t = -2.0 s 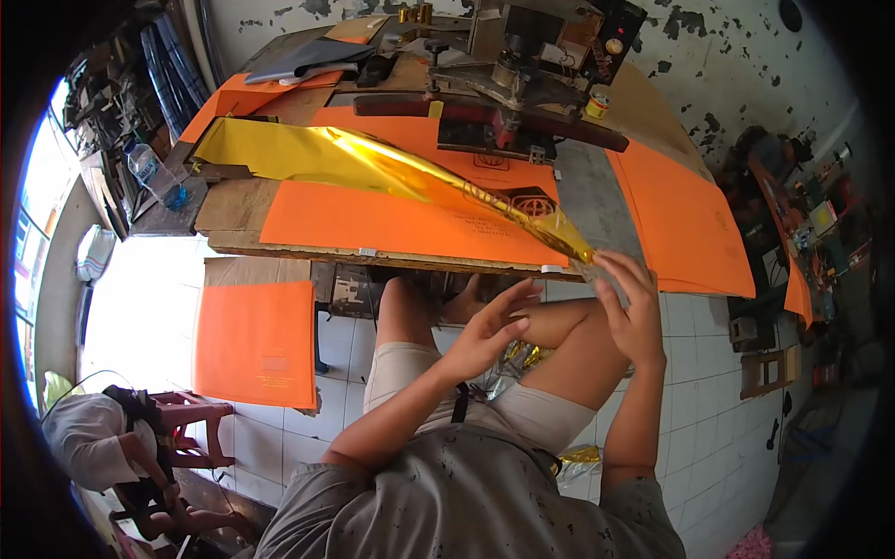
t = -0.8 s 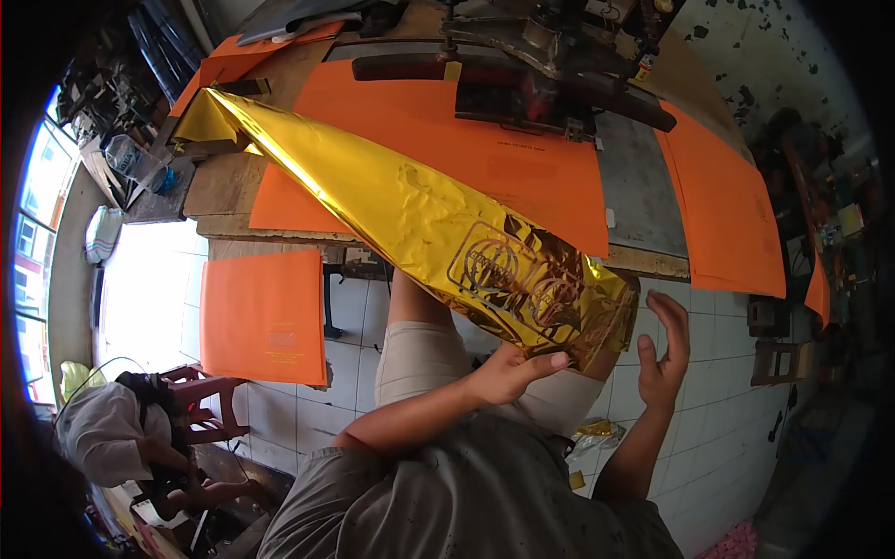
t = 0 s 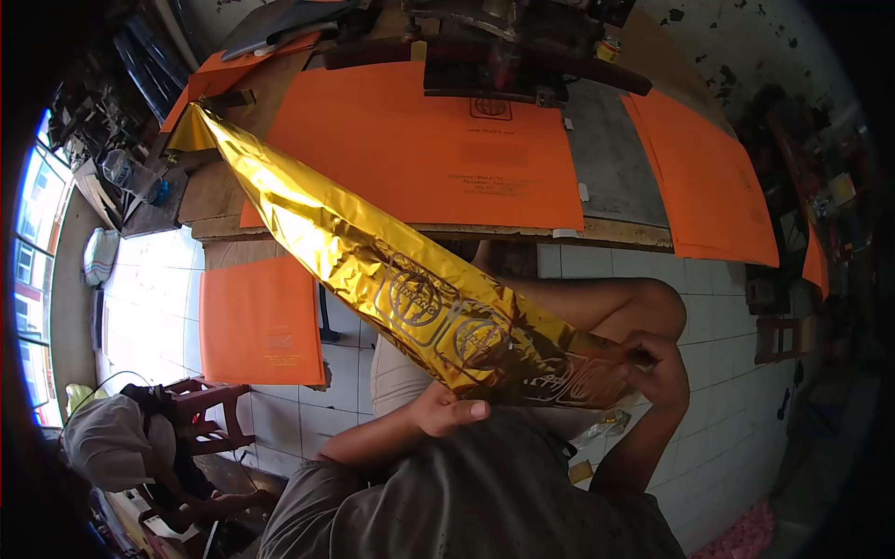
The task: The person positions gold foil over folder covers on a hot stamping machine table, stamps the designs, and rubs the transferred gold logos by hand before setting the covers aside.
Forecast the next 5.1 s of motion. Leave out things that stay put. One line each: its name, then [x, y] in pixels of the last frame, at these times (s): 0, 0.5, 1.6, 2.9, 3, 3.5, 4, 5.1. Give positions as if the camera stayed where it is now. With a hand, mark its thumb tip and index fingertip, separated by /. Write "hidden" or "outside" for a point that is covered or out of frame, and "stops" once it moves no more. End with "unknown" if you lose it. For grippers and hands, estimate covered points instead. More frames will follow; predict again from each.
gold foil strip: [399, 279] [437, 218] [454, 121] [438, 103] [438, 103] [438, 103] [438, 103] [408, 167]
left hand: [478, 409]/[508, 363] [377, 326]/[393, 300] [296, 111]/[289, 98] [228, 166]/[238, 154] [253, 214]/[275, 206] [457, 315]/[473, 318] [459, 315]/[475, 318] [551, 296]/[552, 246]
right hand: [615, 372]/[624, 356] [682, 308]/[685, 314] [674, 131]/[683, 137] [704, 127]/[713, 120] [674, 152]/[683, 142] [604, 180]/[609, 159] [590, 159]/[595, 142] [623, 331]/[629, 295]

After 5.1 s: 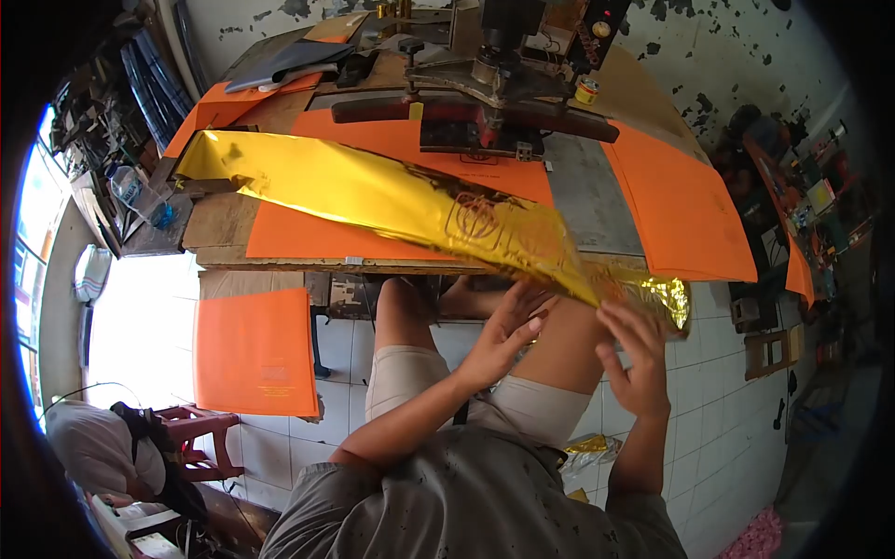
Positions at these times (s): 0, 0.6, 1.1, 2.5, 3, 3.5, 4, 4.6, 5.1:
gold foil strip: [413, 207] [400, 263] [407, 276] [287, 374] [279, 370] [368, 353] stops
orange folder cover: [413, 161] [413, 161] [413, 161] [413, 161] [413, 161] [413, 161] [407, 185] [403, 199] [419, 235]
left hand: [536, 319]/[535, 276] [502, 356]/[516, 333] [493, 387]/[507, 346] [198, 353]/[203, 339] [203, 344]/[202, 335] [291, 245]/[274, 220] [273, 229]/[253, 211] [237, 234]/[211, 204] [321, 279]/[296, 245]
right hand: [601, 345]/[605, 313] [565, 391]/[574, 368] [587, 377]/[586, 350] [572, 296]/[602, 274] [574, 298]/[603, 272] [569, 251]/[582, 232] [536, 223]/[557, 206] [562, 232]/[564, 216] [548, 319]/[550, 302]

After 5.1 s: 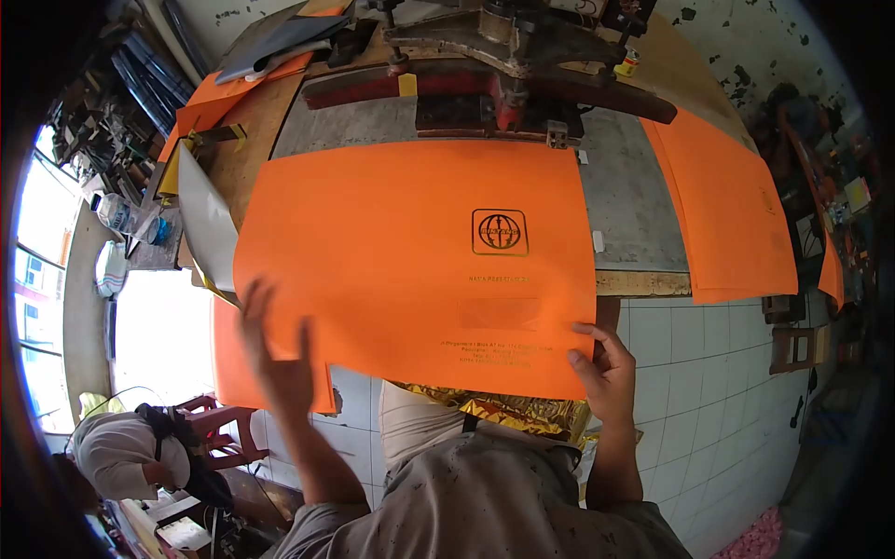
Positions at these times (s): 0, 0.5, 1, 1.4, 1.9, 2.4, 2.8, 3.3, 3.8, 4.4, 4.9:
orange folder cover: [420, 259] [421, 243] [426, 241] [426, 239] [425, 240] [428, 238] [427, 241] [428, 247] [426, 261] [423, 269] [422, 270]
left hand: [307, 320]/[274, 286] [462, 317]/[451, 263] [456, 316]/[450, 265] [459, 313]/[450, 265] [460, 312]/[450, 265] [458, 316]/[449, 266] [458, 315]/[448, 266] [467, 316]/[463, 269] [477, 333]/[468, 281] [474, 329]/[452, 277] [481, 328]/[469, 274]
right hand: [571, 354]/[576, 332] [563, 328]/[582, 290] [539, 295]/[571, 242] [465, 346]/[478, 277] [474, 320]/[491, 260] [484, 321]/[501, 266] [545, 298]/[558, 265] [599, 319]/[597, 314] [577, 338]/[585, 317] [571, 349]/[586, 315] [569, 348]/[587, 310]

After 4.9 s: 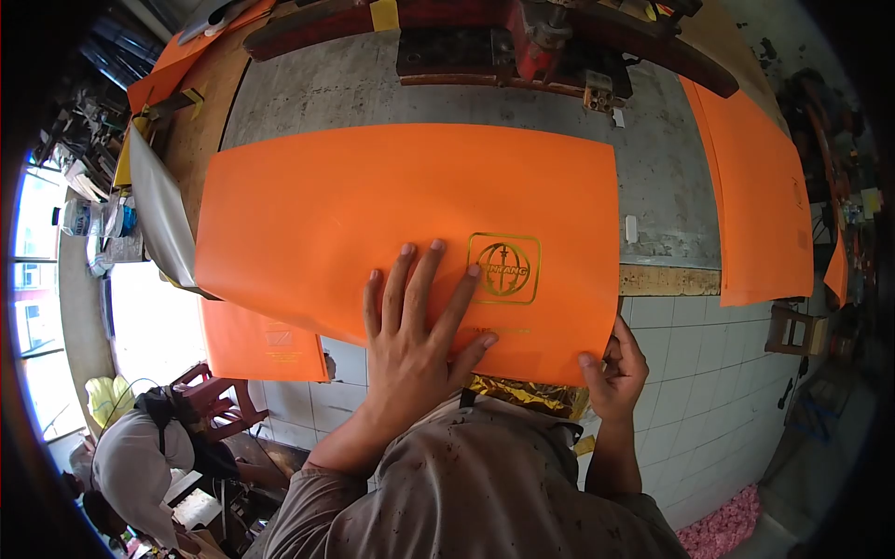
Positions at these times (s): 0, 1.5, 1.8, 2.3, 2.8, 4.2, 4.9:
orange folder cover: [413, 249] [410, 256] [407, 260] [405, 267] [408, 270] [759, 230] [767, 202]
left hand: [484, 336]/[471, 272] [526, 363]/[506, 276] [504, 372]/[495, 290] [229, 323]/[226, 323] [222, 317]/[208, 296] [712, 340]/[724, 263] [387, 379]/[387, 391]
right hand: [583, 352]/[608, 308] [588, 361]/[615, 314] [589, 358]/[615, 312] [595, 358]/[615, 308] [596, 358]/[618, 308] [775, 248]/[783, 224] [765, 174]/[781, 181]

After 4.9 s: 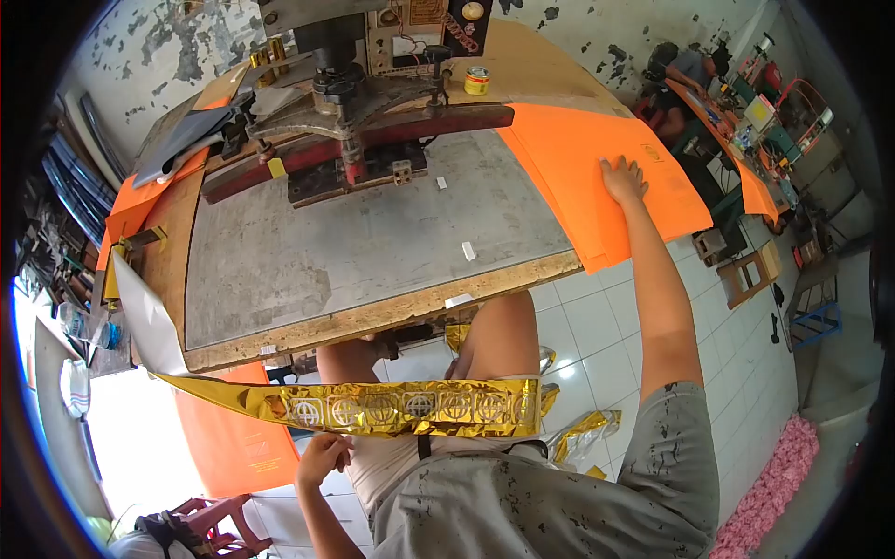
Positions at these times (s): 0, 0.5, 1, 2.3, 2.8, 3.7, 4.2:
orange folder cover: [235, 436] [235, 436] [235, 436] [235, 436] [235, 436] [224, 437] [215, 444]
left hand: [346, 439]/[350, 452] [348, 422]/[355, 434] [342, 415]/[354, 423] [339, 406]/[352, 420] [338, 407]/[352, 415] [288, 432]/[270, 429] [259, 441]/[262, 449]
right hand: [601, 158]/[624, 155] [671, 441]/[644, 416] unknown

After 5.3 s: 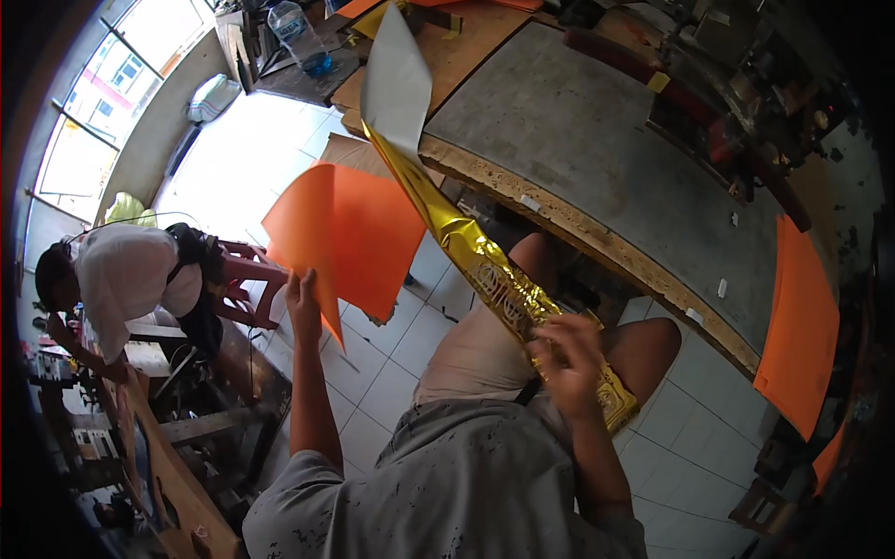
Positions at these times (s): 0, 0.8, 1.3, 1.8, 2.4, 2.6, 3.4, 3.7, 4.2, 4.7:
orange folder cover: [329, 245] [324, 289] [377, 306] [751, 426] [675, 293] [660, 234] [712, 170] [708, 174] stops
left hand: [306, 269]/[313, 260] [257, 313]/[283, 295] [381, 359]/[404, 328] [358, 279]/[373, 271] [436, 188]/[431, 140] [467, 109]/[461, 61] [533, 210]/[535, 173] [527, 212]/[532, 184] [527, 211]/[530, 185] [541, 209]/[539, 182]
right hand: [541, 343]/[544, 323] [472, 363]/[459, 349] [390, 349]/[393, 282] [667, 271]/[644, 193] [733, 332]/[740, 316] [747, 265]/[755, 254] [693, 327]/[717, 292] [696, 336]/[716, 302] stops

